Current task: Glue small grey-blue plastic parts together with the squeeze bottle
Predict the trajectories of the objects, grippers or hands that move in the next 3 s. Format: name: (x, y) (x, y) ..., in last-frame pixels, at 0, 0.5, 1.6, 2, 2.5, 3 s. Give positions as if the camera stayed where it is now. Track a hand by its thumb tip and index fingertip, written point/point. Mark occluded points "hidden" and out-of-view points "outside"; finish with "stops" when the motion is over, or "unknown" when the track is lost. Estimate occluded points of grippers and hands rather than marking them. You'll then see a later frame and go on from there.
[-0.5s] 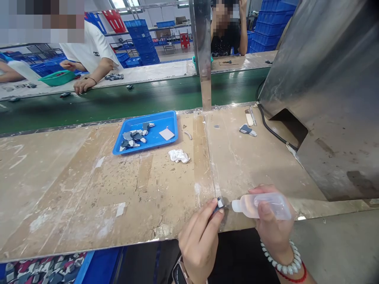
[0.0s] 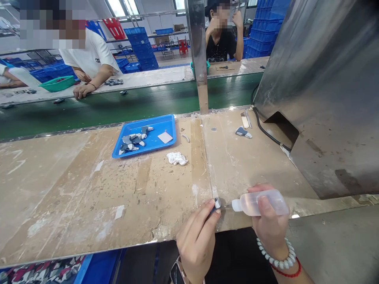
translucent squeeze glue bottle: (261, 204) (269, 199) (264, 200) (262, 205) (260, 206) (264, 203)
small grey-blue and white plastic part: (217, 205) (226, 215) (223, 209) stops
left hand: (209, 218)/(222, 216) (220, 225)/(226, 216) (217, 210)/(220, 219) stops
right hand: (256, 196)/(251, 194) (265, 191)/(261, 189) (254, 193)/(251, 195) (248, 199)/(249, 199) (245, 203)/(248, 200) (254, 197)/(255, 192)

